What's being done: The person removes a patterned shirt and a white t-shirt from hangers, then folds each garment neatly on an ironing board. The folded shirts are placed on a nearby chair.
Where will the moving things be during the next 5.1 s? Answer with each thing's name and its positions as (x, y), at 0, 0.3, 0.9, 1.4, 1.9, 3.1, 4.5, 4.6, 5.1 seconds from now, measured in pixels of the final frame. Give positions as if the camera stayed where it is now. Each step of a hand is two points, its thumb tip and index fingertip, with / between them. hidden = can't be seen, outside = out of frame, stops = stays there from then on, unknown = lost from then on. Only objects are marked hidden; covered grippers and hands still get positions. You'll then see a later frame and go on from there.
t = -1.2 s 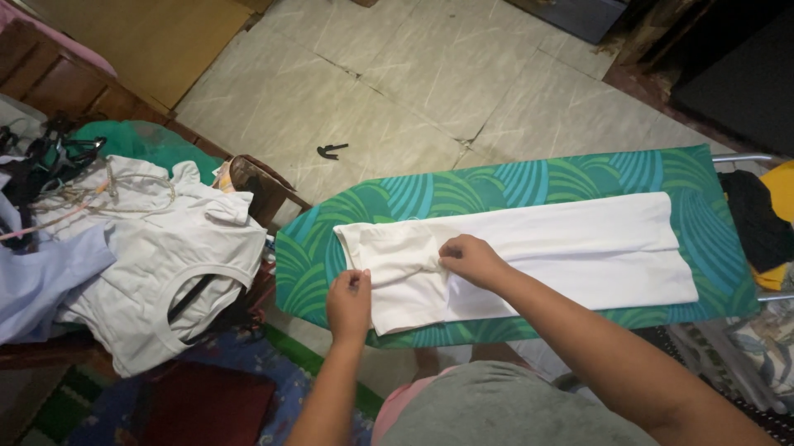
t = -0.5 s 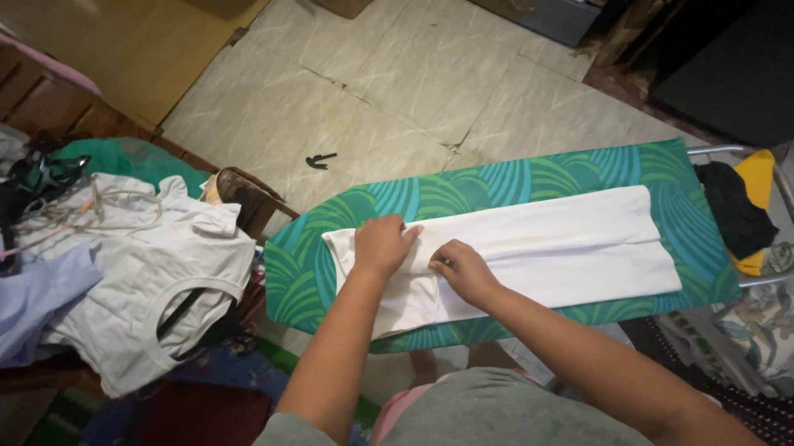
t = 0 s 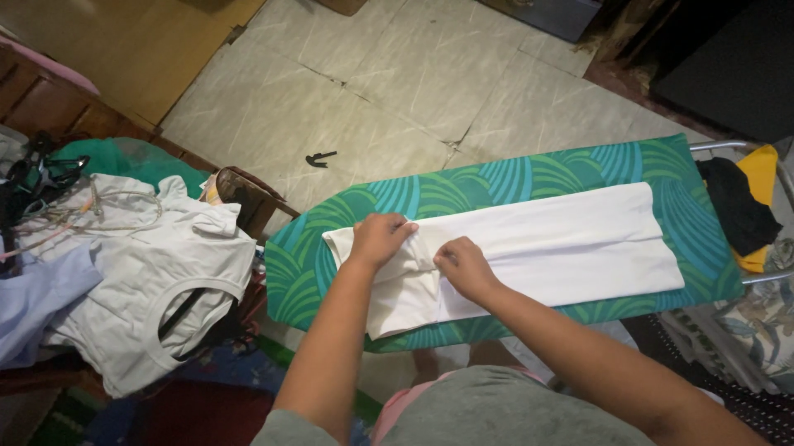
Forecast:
white t-shirt: (506, 256) (504, 256) (503, 256) (505, 256) (503, 256) (503, 257) (489, 262) (488, 262) (476, 273)
left hand: (416, 227)/(406, 229) (420, 230)/(409, 230) (356, 265)/(346, 268) (357, 274)/(353, 276) (365, 247)/(367, 231) (362, 268)/(365, 259) (435, 277)/(424, 246) (463, 275)/(453, 243) (570, 250)/(566, 237)
right hand: (437, 258)/(439, 258) (423, 244)/(424, 239) (425, 240)/(425, 241) (425, 235)/(429, 240) (425, 234)/(429, 238) (434, 247)/(424, 239) (642, 233)/(665, 230) (638, 234)/(659, 232) (604, 244)/(612, 218)

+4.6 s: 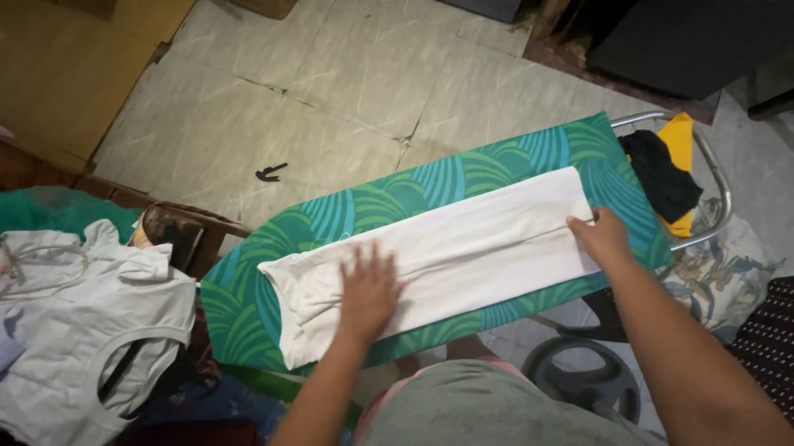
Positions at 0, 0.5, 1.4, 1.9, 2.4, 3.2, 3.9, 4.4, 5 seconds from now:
white t-shirt: (432, 265) (418, 279) (409, 279) (367, 288) (339, 293) (334, 303) (353, 301) (426, 263) (756, 314)
left hand: (404, 284)/(391, 252) (503, 244)/(500, 231) (501, 263)/(506, 242) (377, 265)/(394, 261) (277, 307)/(279, 294) (227, 282)/(299, 261) (314, 299)/(309, 285) (396, 263)/(385, 231) (704, 290)/(719, 254)
right hand: (570, 217)/(591, 212) (536, 234)/(541, 207) (518, 219)/(527, 195) (420, 292)/(404, 262) (392, 277)/(406, 263) (356, 388)/(327, 371) (385, 296)/(395, 289) (468, 280)/(468, 241) (779, 358)/(791, 331)

